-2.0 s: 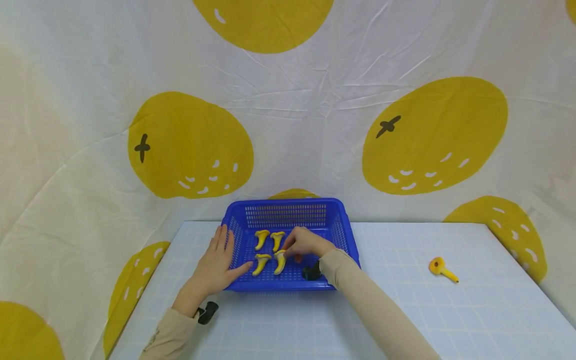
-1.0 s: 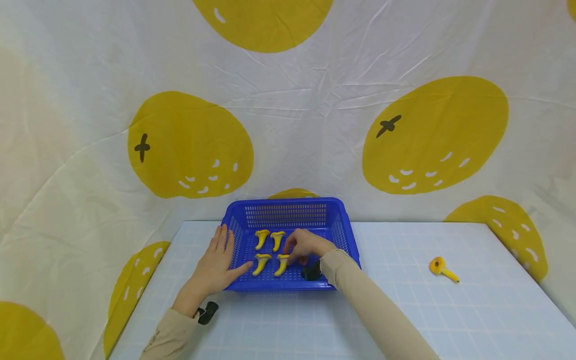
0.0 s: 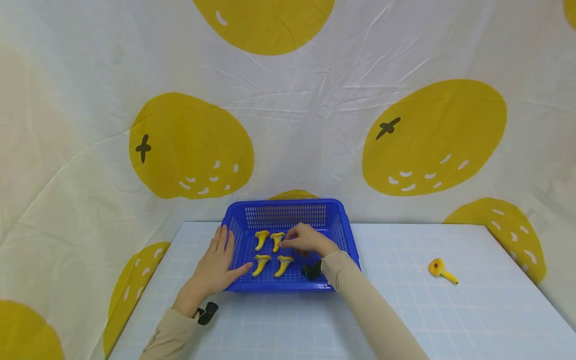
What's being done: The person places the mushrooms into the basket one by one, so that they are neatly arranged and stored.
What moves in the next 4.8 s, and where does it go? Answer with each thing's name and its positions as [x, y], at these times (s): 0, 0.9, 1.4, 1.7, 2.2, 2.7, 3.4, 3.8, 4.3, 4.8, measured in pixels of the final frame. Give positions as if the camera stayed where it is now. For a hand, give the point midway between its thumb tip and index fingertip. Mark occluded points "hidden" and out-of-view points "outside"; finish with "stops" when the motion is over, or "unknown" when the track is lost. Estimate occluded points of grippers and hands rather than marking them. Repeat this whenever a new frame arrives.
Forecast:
yellow mushroom: [442, 271] [442, 271] [442, 271] [442, 271] [442, 271] [442, 271] [449, 276] [445, 277] [438, 274] [423, 259]
right hand: [281, 249] [286, 232] [307, 223] [329, 222] [390, 228] [430, 250] [443, 272] [442, 273] [437, 268] [426, 257]

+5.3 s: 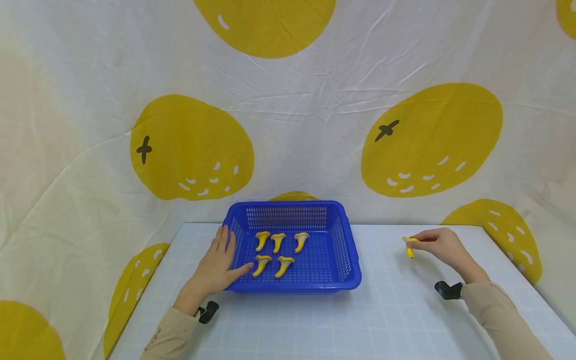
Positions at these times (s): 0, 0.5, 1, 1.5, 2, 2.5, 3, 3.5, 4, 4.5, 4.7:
yellow mushroom: [409, 247] [393, 236] [376, 232] [353, 227] [325, 223] [310, 228] [306, 237] [309, 248] [305, 257] [306, 261] [307, 263]
right hand: [410, 245] [393, 234] [374, 228] [350, 223] [323, 222] [308, 228] [303, 235] [305, 247] [306, 255] [308, 259] [308, 260]

